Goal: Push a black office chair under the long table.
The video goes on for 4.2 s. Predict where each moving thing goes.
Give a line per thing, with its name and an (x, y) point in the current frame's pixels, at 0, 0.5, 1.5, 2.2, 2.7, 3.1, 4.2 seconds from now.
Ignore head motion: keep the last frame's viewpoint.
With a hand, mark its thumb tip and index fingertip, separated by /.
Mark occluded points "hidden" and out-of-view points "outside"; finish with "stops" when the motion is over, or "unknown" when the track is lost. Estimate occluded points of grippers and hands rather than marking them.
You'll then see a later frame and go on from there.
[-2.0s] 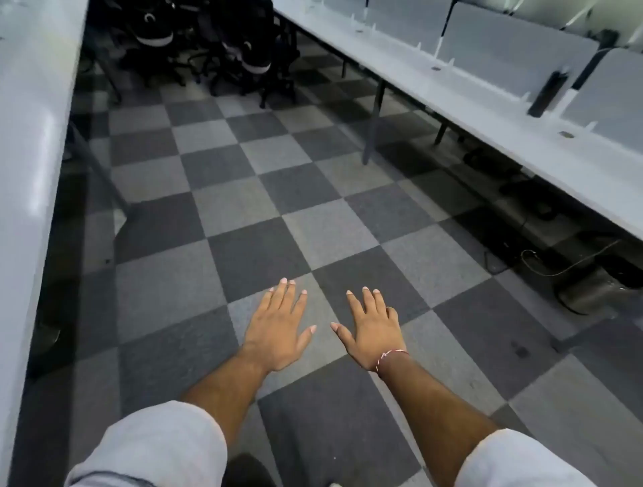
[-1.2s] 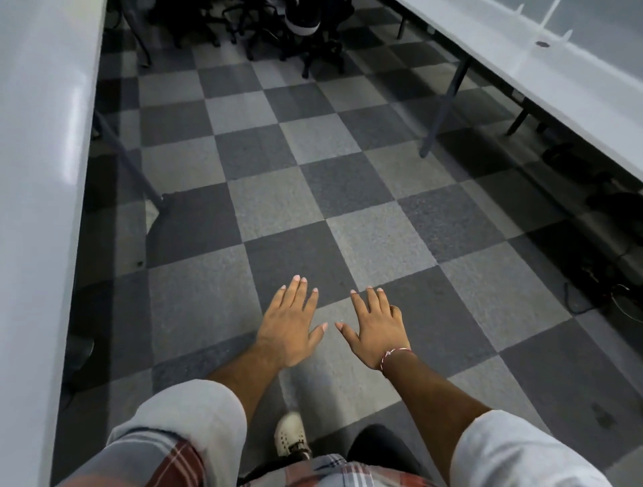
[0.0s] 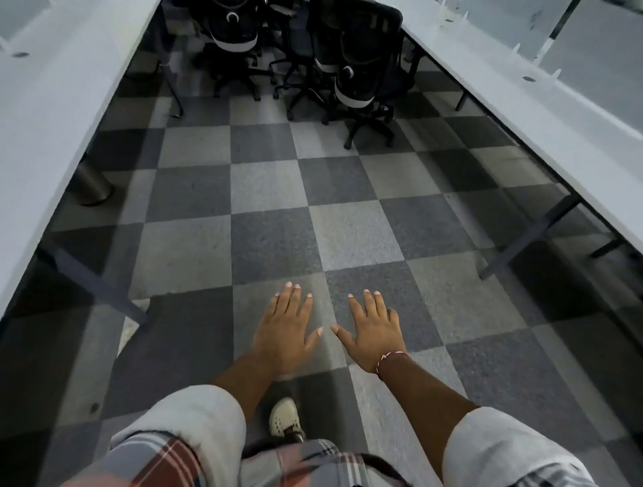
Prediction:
left hand: (321, 326)/(306, 295) (316, 205)/(305, 193) (320, 59)/(314, 58) (346, 17)/(339, 16) (351, 3)/outside (354, 6)/outside (350, 13)/(348, 12)
right hand: (335, 322)/(353, 292) (328, 199)/(341, 193) (326, 61)/(338, 61) (350, 11)/(357, 14) (356, 7)/outside (362, 7)/outside (358, 14)/(361, 13)

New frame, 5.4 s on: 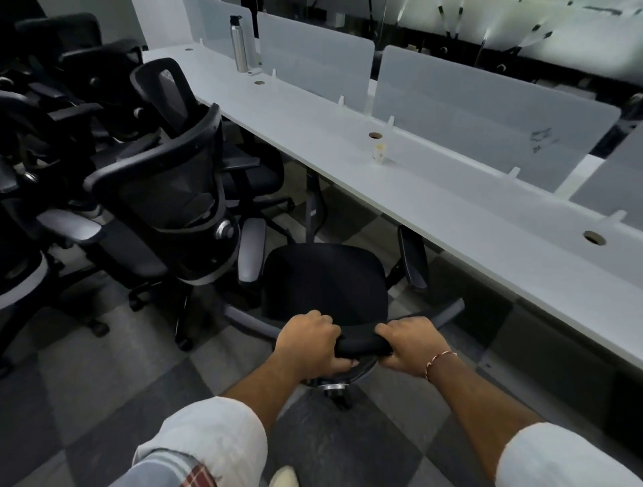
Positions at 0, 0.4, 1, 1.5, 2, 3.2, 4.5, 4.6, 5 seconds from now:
black mesh-back office chair: (330, 316) (361, 348) (426, 428) outside outside outside outside outside outside
left hand: (357, 359)/(331, 342) (423, 457)/(388, 420) outside outside outside unknown
right hand: (378, 354)/(381, 339) (437, 447)/(444, 421) outside outside unknown

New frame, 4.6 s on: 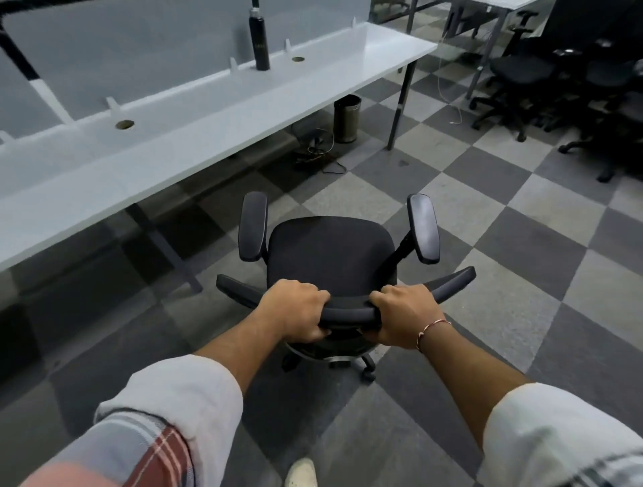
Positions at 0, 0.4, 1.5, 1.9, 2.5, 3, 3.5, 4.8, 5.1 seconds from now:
black mesh-back office chair: (332, 285) (348, 225) (375, 130) (381, 116) (398, 112) (410, 119) (454, 122) (437, 108) (428, 99)
left hand: (332, 326)/(318, 306) (358, 237)/(348, 225) (384, 114)/(376, 112) (396, 96)/(387, 93) (431, 88)/(423, 88) (451, 96)/(440, 100) (501, 100)/(489, 96) (484, 80)/(467, 82) (467, 69)/(449, 71)
right hand: (361, 326)/(373, 306) (385, 236)/(392, 225) (402, 112)/(405, 108) (412, 92)/(415, 90) (444, 84)/(440, 82) (462, 91)/(459, 88) (515, 95)/(509, 94) (494, 75)/(490, 72) (480, 62)/(473, 61)

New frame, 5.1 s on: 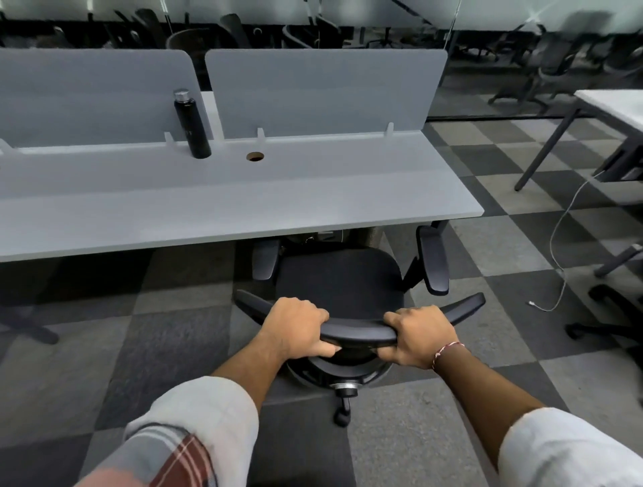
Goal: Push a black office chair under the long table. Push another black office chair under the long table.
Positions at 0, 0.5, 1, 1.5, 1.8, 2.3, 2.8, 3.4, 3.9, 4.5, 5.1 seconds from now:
black mesh-back office chair: (342, 313) (377, 272) (382, 264) (379, 269) (379, 269) (379, 269) hidden hidden hidden hidden hidden
left hand: (340, 344)/(314, 322) (387, 268)/(365, 257) (393, 250)/(370, 242) (383, 286)/(370, 238) (338, 354)/(323, 309) (228, 437)/(206, 408) (107, 426)/(81, 430) outside outside outside outside
right hand: (377, 346)/(390, 327) (420, 267)/(427, 258) (421, 248)/(427, 238) (415, 274)/(414, 234) (386, 331)/(365, 290) (256, 388)/(239, 343) (124, 386)/(103, 352) outside outside outside outside

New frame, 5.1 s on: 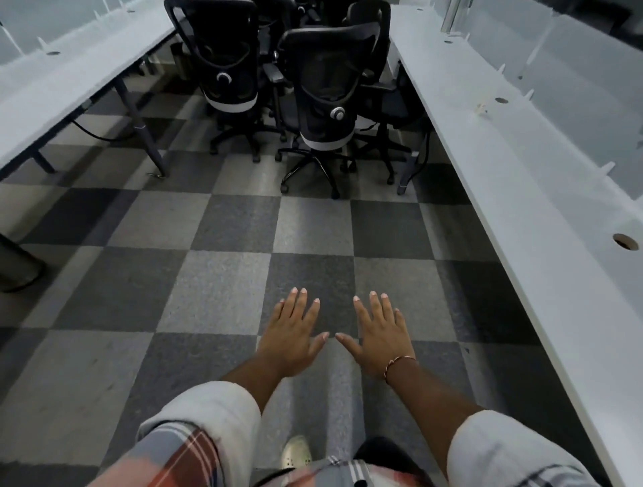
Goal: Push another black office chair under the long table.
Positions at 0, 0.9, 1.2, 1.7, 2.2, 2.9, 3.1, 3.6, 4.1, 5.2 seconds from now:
black mesh-back office chair: (323, 102) (323, 102) (323, 102) (323, 102) (323, 102) (324, 114) (324, 114) (318, 115) (319, 123) (320, 139)
left hand: (329, 332)/(316, 296) (323, 159)/(313, 155) (316, 130)/(308, 129) (318, 89)/(315, 84) (325, 65)/(326, 45) (328, 44)/(325, 40) (326, 44)/(324, 42) (312, 47)/(308, 42) (302, 55)/(297, 47) (290, 68)/(284, 61)
right hand: (339, 332)/(358, 296) (329, 161)/(339, 153) (321, 134)/(331, 127) (320, 88)/(331, 84) (335, 67)/(338, 54) (341, 47)/(342, 37) (339, 48)/(342, 38) (319, 49)/(327, 42) (307, 58)/(319, 49) (292, 69)/(310, 67)

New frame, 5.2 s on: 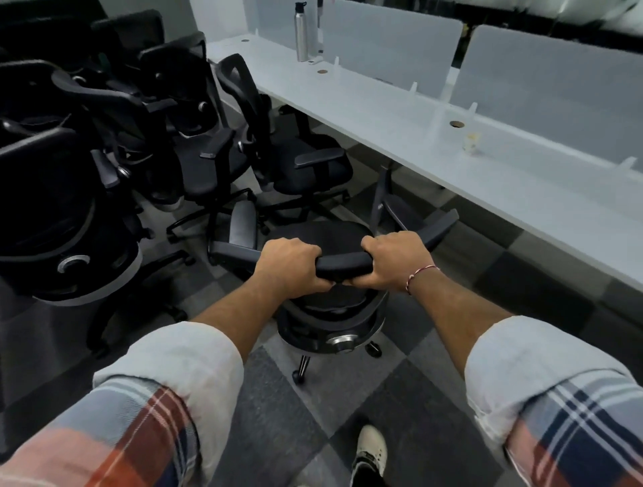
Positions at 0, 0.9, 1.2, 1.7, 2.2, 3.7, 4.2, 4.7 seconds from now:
black mesh-back office chair: (328, 283) (415, 398) (452, 465) outside outside outside outside outside
left hand: (335, 279)/(313, 269) outside/(414, 469) outside outside outside unknown
right hand: (348, 283)/(378, 261) outside outside outside unknown

